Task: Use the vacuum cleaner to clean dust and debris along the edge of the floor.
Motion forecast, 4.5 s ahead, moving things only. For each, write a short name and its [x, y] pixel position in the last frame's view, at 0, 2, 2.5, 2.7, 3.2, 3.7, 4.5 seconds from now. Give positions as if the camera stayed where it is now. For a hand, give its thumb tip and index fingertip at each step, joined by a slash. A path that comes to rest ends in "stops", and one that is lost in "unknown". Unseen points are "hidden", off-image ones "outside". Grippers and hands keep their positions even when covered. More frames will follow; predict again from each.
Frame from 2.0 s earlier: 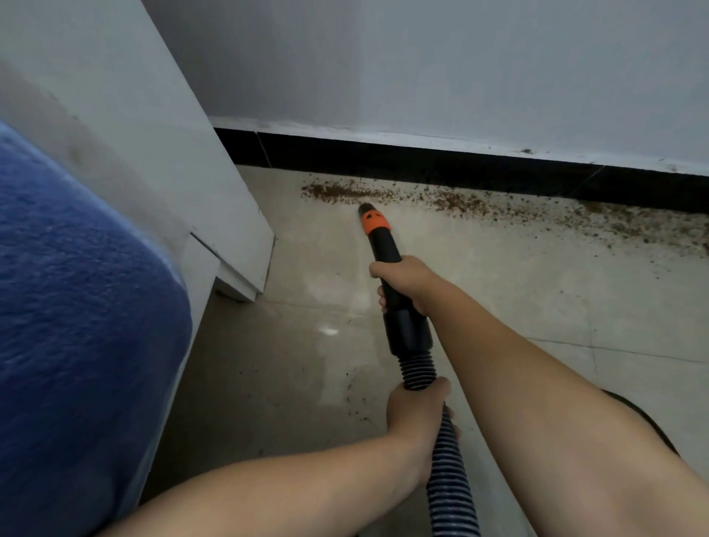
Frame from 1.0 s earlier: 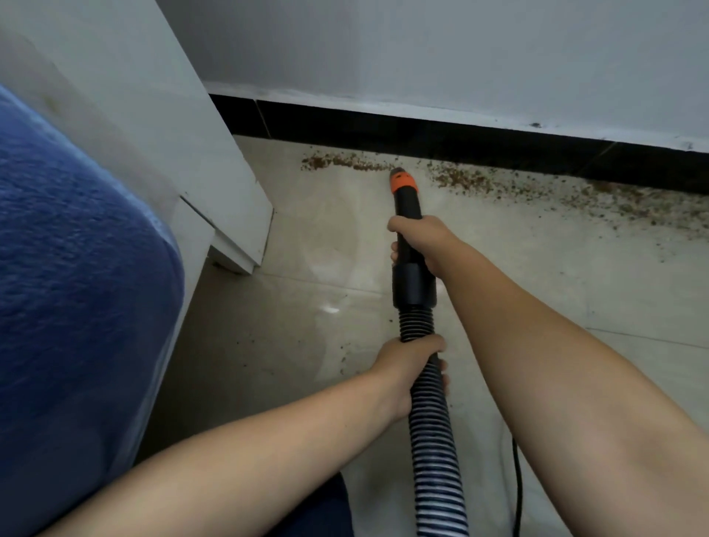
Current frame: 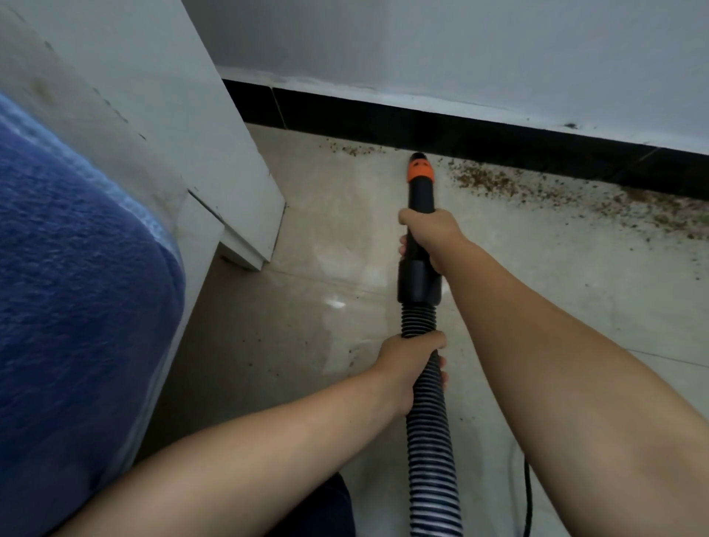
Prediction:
black vacuum hose with orange-tipped nozzle: [419, 285] [497, 360] [532, 387] [555, 414] [581, 414] [596, 362] [572, 331]
left hand: [449, 347]/[441, 349] [535, 454]/[525, 461] unknown
right hand: [398, 220]/[406, 223] [468, 273]/[478, 267] [519, 304]/[528, 301] [536, 327]/[543, 326] [561, 321]/[566, 323] [585, 280]/[592, 284] [559, 255]/[568, 258]

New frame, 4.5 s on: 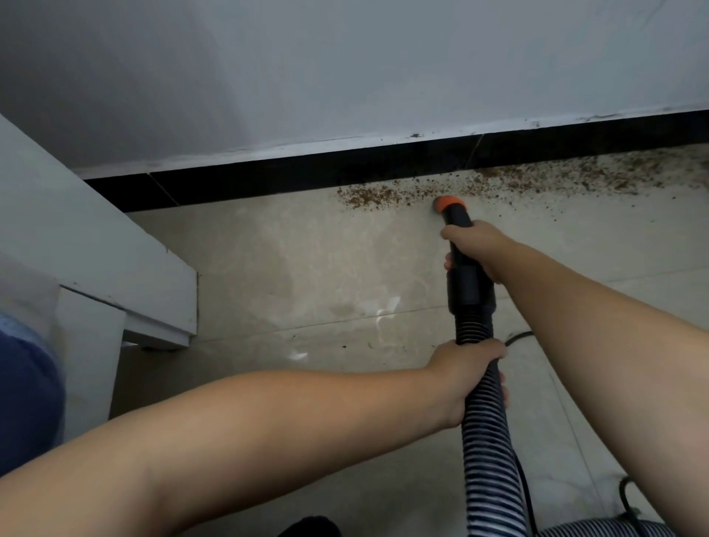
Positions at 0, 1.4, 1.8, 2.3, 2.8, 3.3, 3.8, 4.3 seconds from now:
black vacuum hose with orange-tipped nozzle: [471, 292] [462, 278] [438, 294] [409, 298] [444, 274] [403, 285] [466, 274] [457, 255]
left hand: [508, 357]/[499, 362] [499, 336]/[489, 342] [481, 351]/[474, 358] [465, 348]/[459, 354] [479, 331]/[470, 337] [451, 335]/[447, 339] [497, 333]/[487, 340] [486, 304]/[475, 312]
right hand: [441, 236]/[451, 236] [431, 225]/[441, 225] [396, 240]/[405, 236] [367, 243]/[375, 237] [413, 223]/[423, 221] [358, 235]/[365, 230] [442, 222]/[453, 223] [430, 205]/[440, 208]

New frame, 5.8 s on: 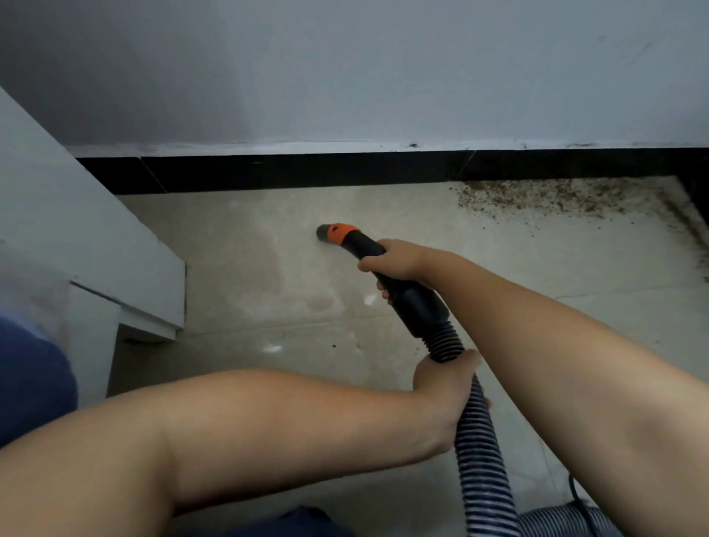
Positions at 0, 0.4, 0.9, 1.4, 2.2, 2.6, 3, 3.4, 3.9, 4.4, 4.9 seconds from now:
black vacuum hose with orange-tipped nozzle: [421, 312] [527, 299] [617, 339] [596, 307] [610, 305] [584, 310] [550, 306] [579, 296] [579, 286] [544, 284] [586, 283]
right hand: [360, 268]/[363, 262] [479, 248]/[489, 253] [584, 280]/[581, 280] [553, 253]/[553, 259] [581, 253]/[582, 255] [554, 256]/[555, 253] [508, 253]/[508, 249] [543, 243]/[543, 243] [550, 235]/[550, 236] [510, 234]/[508, 233] [557, 232]/[557, 234]

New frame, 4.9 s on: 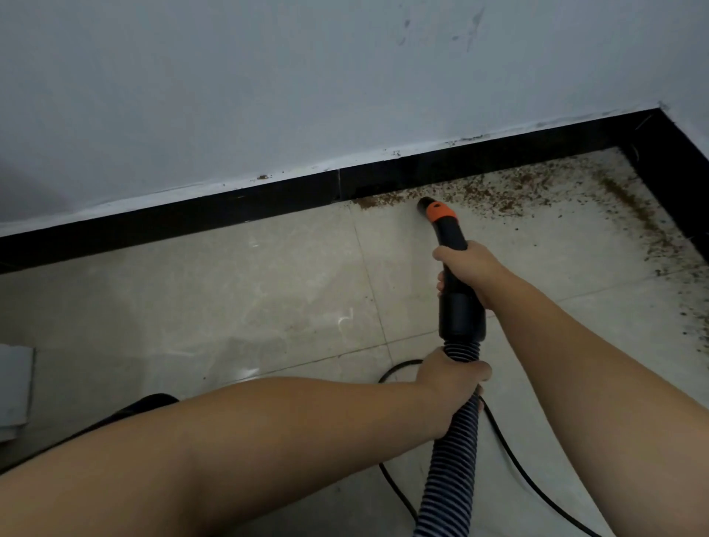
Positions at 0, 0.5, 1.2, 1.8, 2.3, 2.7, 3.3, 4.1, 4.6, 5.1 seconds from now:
black vacuum hose with orange-tipped nozzle: [462, 318] [442, 316] [450, 315] [449, 299] [414, 311] [404, 317] [509, 350] [582, 362] [565, 332] [590, 303]
left hand: [488, 378]/[478, 372] [469, 369]/[459, 364] [476, 370]/[465, 364] [469, 349]/[461, 344] [441, 360]/[433, 355] [437, 365]/[428, 360] [528, 423]/[519, 418] [604, 436]/[591, 425] [593, 401]/[577, 390] [610, 364]/[599, 356]
right hand: [432, 255]/[439, 255] [412, 254]/[418, 252] [420, 252]/[428, 252] [426, 238]/[434, 238] [382, 251]/[387, 249] [367, 259]/[371, 255] [491, 281]/[498, 282] [561, 291]/[566, 295] [541, 264]/[547, 269] [569, 241]/[575, 247]

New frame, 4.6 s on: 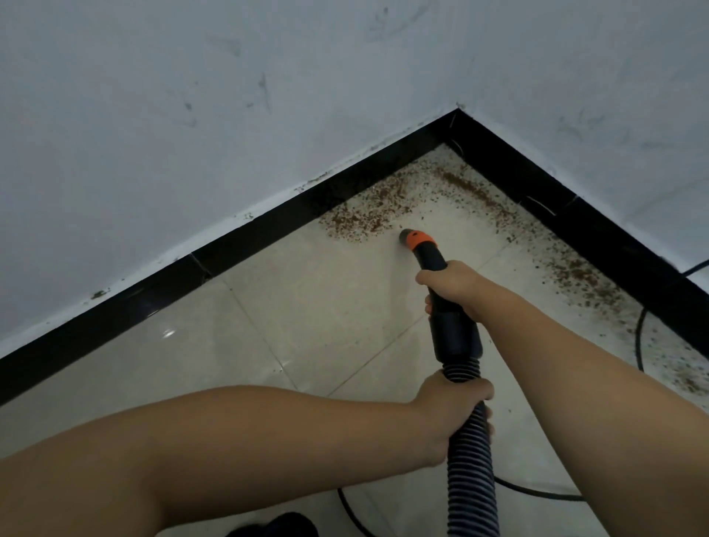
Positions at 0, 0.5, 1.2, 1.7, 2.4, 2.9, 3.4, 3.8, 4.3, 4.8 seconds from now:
black vacuum hose with orange-tipped nozzle: [455, 338] [466, 299] [427, 344] [450, 299] [423, 319] [405, 317] [441, 274] [424, 279] [383, 320] [385, 297]
left hand: [495, 399]/[481, 393] [498, 352]/[487, 348] [478, 397]/[469, 394] [481, 348]/[470, 345] [460, 374]/[450, 368] unknown
right hand: [416, 280]/[424, 280] [432, 248]/[440, 249] [378, 290]/[386, 287] [414, 247]/[421, 248] [380, 269]/[388, 267] [362, 267]/[371, 265] [407, 230]/[416, 230] [383, 234]/[392, 235] [336, 271]/[344, 270] [353, 247]/[360, 244]

